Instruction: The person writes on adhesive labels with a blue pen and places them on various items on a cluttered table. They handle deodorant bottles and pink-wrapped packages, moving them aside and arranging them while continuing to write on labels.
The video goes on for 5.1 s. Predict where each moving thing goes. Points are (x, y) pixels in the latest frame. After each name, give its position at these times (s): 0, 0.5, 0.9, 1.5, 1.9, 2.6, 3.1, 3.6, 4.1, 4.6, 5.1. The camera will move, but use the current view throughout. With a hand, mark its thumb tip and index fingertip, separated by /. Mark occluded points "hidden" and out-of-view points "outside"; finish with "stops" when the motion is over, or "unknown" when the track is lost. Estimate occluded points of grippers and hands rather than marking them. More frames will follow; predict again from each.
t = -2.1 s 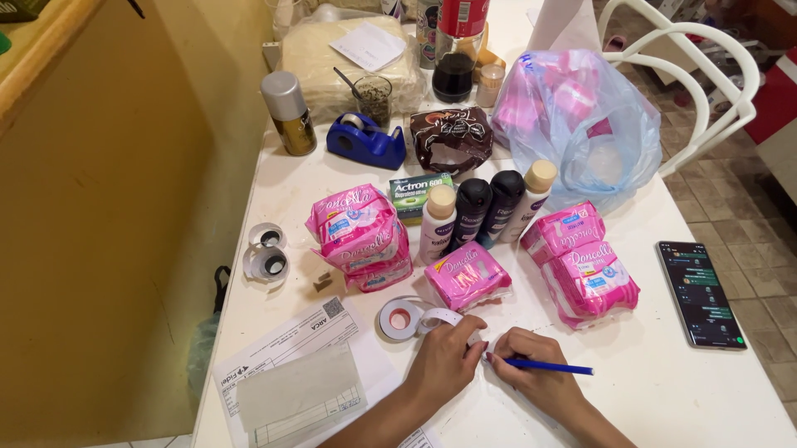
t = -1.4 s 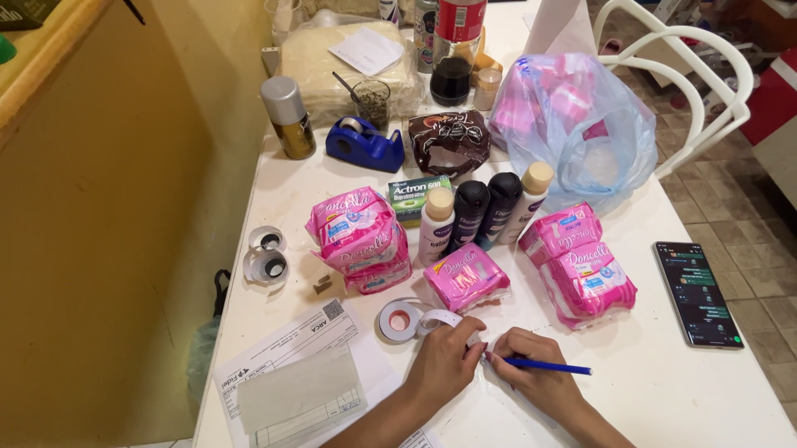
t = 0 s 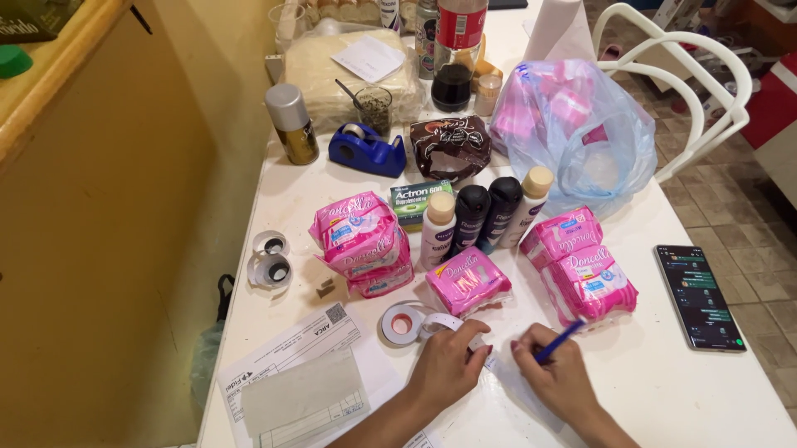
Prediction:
blue pen: (558, 341) (502, 342) (520, 365) stops
small white adhesive label: hidden hidden hidden hidden hidden (507, 349) (465, 275) stops
left hand: (484, 347)/(486, 331) (489, 344)/(489, 329) (499, 353)/(496, 333) (496, 348)/(493, 329) (496, 350)/(494, 330) (495, 352)/(496, 335) (494, 355)/(495, 342) (493, 355)/(495, 343) (498, 353)/(501, 344) stops
right hand: (513, 346)/(525, 357) (501, 370)/(509, 360) (500, 370)/(495, 363) (502, 367)/(500, 361) (505, 365)/(504, 366) (508, 351)/(506, 346) (466, 274)/(466, 277) (487, 274)/(486, 264) (681, 334)/(745, 313) (688, 338)/(734, 316) (684, 338)/(739, 318)

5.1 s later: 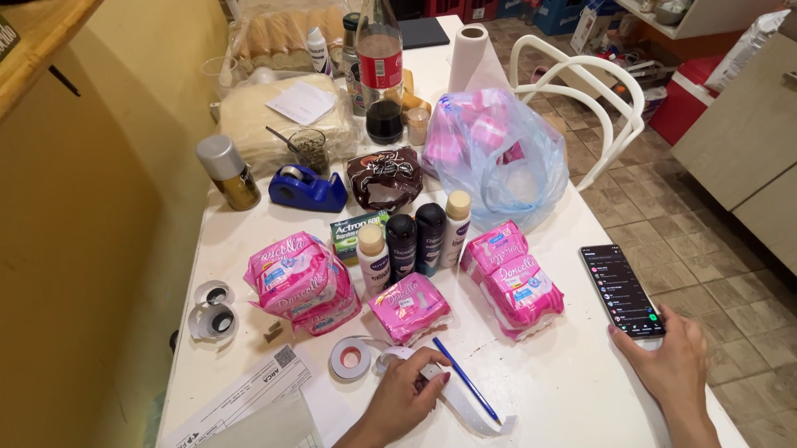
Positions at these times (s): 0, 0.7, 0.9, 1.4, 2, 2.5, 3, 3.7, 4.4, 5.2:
blue pen: (467, 381) (467, 381) (467, 381) (467, 381) (467, 381) (467, 381) (462, 362) (497, 415) (500, 404) (496, 378)
right hand: (615, 332)/(659, 305) (616, 332)/(645, 308) (616, 333)/(651, 305) (615, 332)/(650, 319) (629, 325)/(653, 315) (475, 386)/(498, 379) (480, 383)/(496, 389) (465, 387)/(481, 395) (453, 388)/(447, 386) (449, 382)/(461, 387)

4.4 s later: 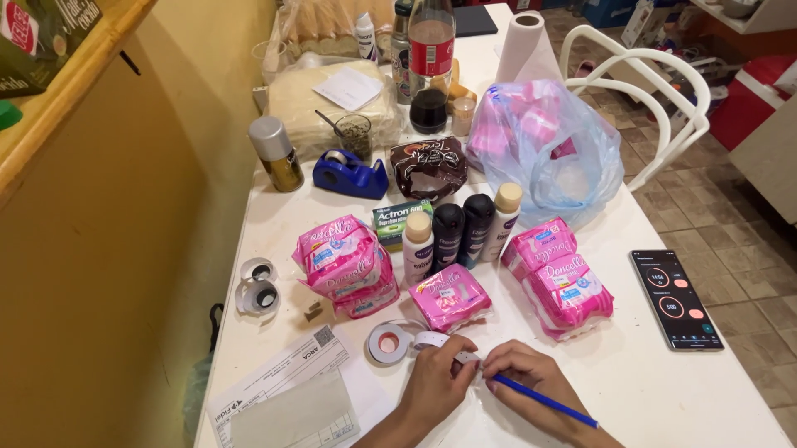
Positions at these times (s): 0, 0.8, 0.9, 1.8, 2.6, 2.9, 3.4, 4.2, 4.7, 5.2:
blue pen: (543, 401) (535, 373) (533, 375) (523, 350) (499, 364) stops
roll of white labels with loose strip: (422, 339) (423, 339) (424, 339) (424, 339) (428, 342) (431, 353) (422, 337) stops
pink Doncella pad package: hidden hidden hidden hidden hidden hidden (601, 138) (516, 318) stops
left hand: (474, 362)/(473, 352) (474, 362)/(473, 352) (473, 362)/(473, 352) (474, 361)/(474, 352) (473, 362)/(473, 350) (456, 351)/(457, 339) (473, 364)/(474, 352) (473, 362)/(475, 350) (471, 366)/(480, 334) (470, 365)/(479, 334)
right hand: (490, 380)/(485, 378) (485, 375)/(497, 380) (485, 375)/(497, 381) (507, 365)/(519, 360) (546, 142)/(538, 136) (537, 136)/(539, 122) (583, 153)/(618, 118) (579, 292)/(582, 277) (690, 292)/(664, 284) (707, 298)/(680, 285)

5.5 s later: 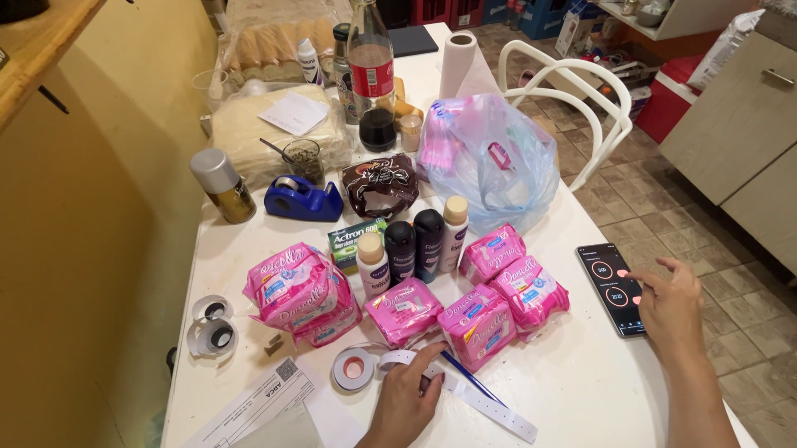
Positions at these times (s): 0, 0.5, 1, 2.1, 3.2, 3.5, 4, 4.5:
blue pen: (471, 378) (471, 378) (471, 378) (471, 378) (474, 376) (485, 387) (516, 411) (509, 398)
left hand: (440, 378)/(445, 345) (440, 377)/(444, 345) (442, 377)/(444, 344) (440, 375)/(444, 351) (439, 373)/(443, 367) stops
right hand: (651, 286)/(626, 276) (678, 313)/(638, 299) (520, 364)/(524, 365) (674, 309)/(646, 296) (496, 401)/(512, 398) (513, 409)/(522, 405) (471, 405)/(471, 404) (462, 392)/(472, 397)

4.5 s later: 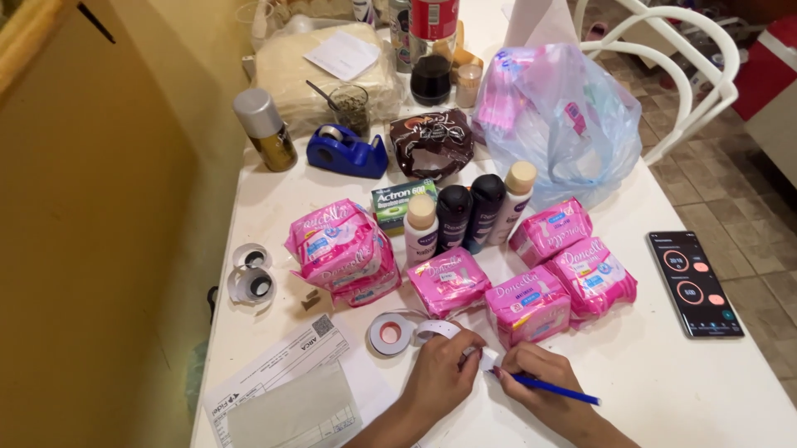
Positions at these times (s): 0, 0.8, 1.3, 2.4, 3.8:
blue pen: (553, 388) (550, 387) (551, 389) (515, 362) (492, 347)
left hand: (475, 351)/(481, 347) (474, 351)/(481, 347) (474, 352)/(480, 348) (467, 349)/(482, 332) (489, 359)/(484, 326)
right hand: (499, 373)/(510, 379) (495, 372)/(507, 376) (497, 371)/(508, 376) (516, 379)/(527, 372) (494, 374)/(499, 373)

